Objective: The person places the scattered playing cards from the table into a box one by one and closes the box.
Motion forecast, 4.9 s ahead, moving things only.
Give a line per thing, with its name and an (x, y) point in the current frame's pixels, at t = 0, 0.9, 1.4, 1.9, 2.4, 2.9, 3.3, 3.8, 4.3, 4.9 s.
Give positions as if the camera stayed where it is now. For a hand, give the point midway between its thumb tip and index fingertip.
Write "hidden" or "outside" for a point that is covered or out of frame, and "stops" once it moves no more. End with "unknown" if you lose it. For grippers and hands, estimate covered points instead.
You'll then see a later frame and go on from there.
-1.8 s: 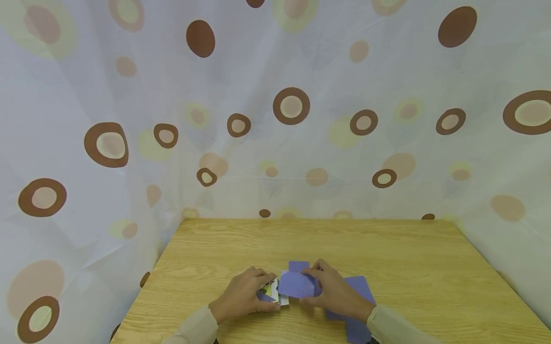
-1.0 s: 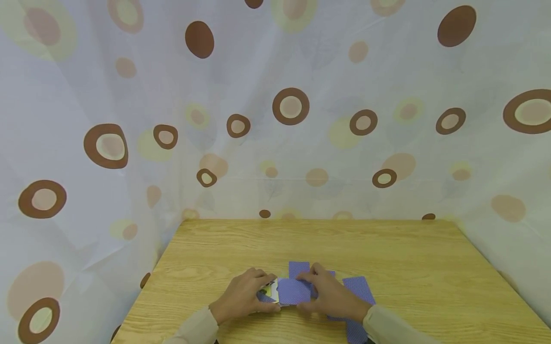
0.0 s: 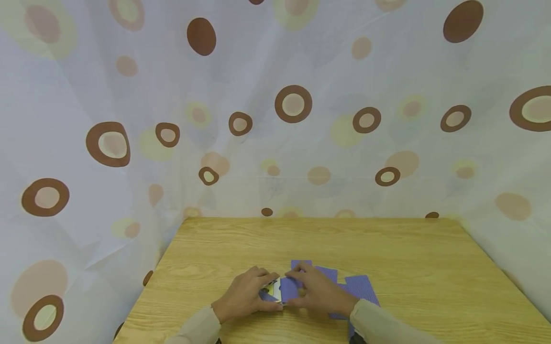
blue-backed playing card: (352, 329) (352, 329) (352, 329) (352, 329) (352, 329) (352, 329) (365, 329) (362, 322) (362, 315) (363, 308)
right hand: (291, 284) (292, 283) (288, 289) (290, 283) (321, 278) (346, 286) (356, 296) (358, 297) (359, 294) (368, 285)

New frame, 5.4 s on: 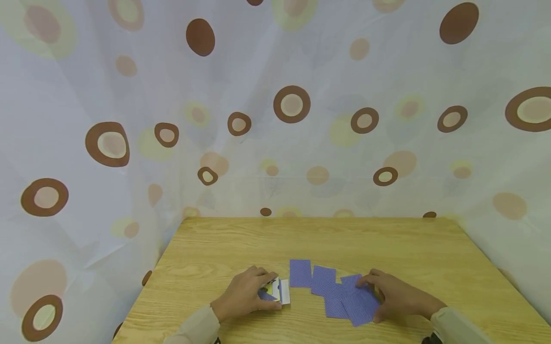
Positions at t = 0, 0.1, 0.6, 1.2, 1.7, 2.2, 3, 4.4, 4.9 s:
blue-backed playing card: (360, 308) (361, 306) (362, 295) (363, 303) (363, 301) (360, 290) (351, 286) (331, 284) (324, 282)
blue-backed playing card: (356, 286) (356, 286) (354, 280) (359, 283) (360, 284) (362, 296) stops
right hand: (366, 298) (367, 300) (363, 290) (365, 296) (363, 294) (362, 286) (353, 282) (333, 279) (327, 278)

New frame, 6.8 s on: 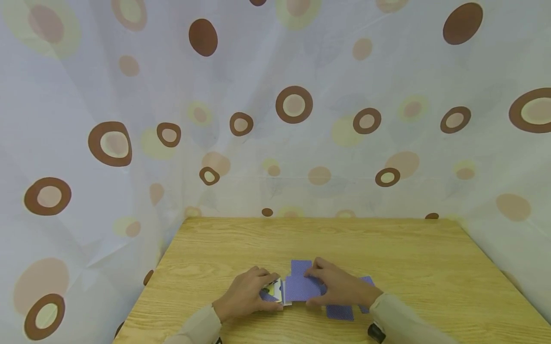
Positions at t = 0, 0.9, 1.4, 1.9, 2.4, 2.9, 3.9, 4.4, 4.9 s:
blue-backed playing card: (304, 289) (296, 291) (292, 290) (289, 290) (289, 291) (284, 290) hidden hidden hidden
right hand: (309, 284) (299, 284) (294, 286) (292, 284) (296, 285) (288, 287) (295, 282) (328, 282) (355, 288)

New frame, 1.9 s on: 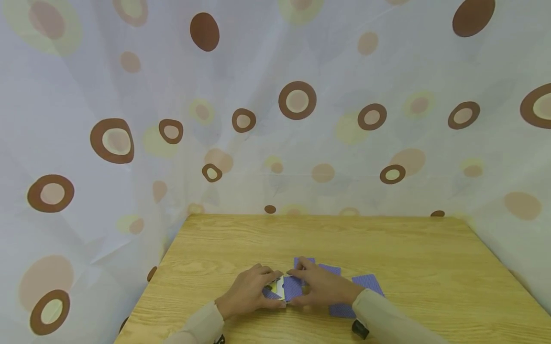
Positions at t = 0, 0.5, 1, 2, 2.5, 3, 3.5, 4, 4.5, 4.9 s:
blue-backed playing card: (368, 287) (368, 287) (368, 287) (368, 287) (368, 291) (367, 294) (373, 292) (371, 291) (364, 293) (362, 297)
blue-backed playing card: (343, 308) (343, 308) (343, 308) (343, 308) (343, 308) (343, 308) (343, 308) (343, 308) (335, 311) (332, 312)
right hand: (294, 282) (299, 283) (290, 285) (298, 280) (331, 280) (358, 286) (375, 288) (377, 290) (371, 289) (366, 291)

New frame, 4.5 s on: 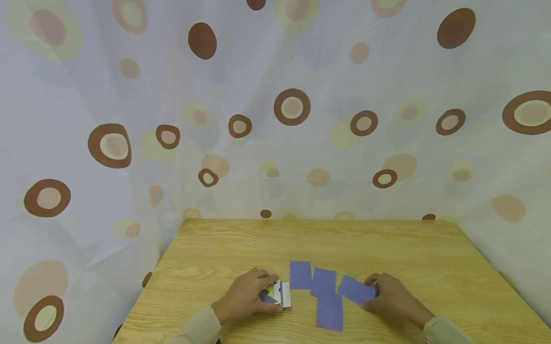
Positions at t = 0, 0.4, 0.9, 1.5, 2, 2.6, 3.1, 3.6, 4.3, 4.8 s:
blue-backed playing card: (357, 291) (355, 295) (352, 296) (348, 293) (353, 283) (342, 281) (333, 280) (328, 280) (320, 280) (316, 279)
right hand: (365, 291) (361, 293) (360, 296) (354, 292) (358, 280) (349, 278) (341, 277) (335, 277) (328, 276) (323, 275)

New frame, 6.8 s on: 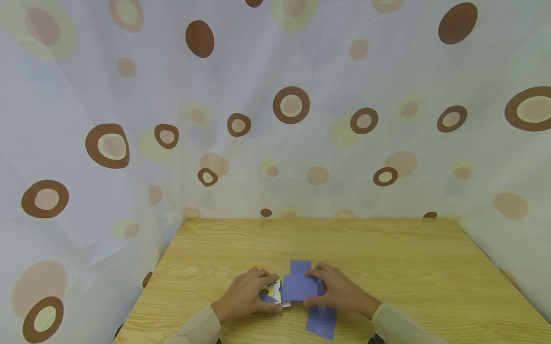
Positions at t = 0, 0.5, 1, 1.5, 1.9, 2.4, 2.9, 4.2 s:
blue-backed playing card: (300, 288) (297, 292) (293, 292) (289, 291) (288, 291) (286, 292) (283, 292) hidden
right hand: (308, 283) (304, 286) (299, 286) (290, 288) (292, 284) (292, 286) (288, 287) (316, 277)

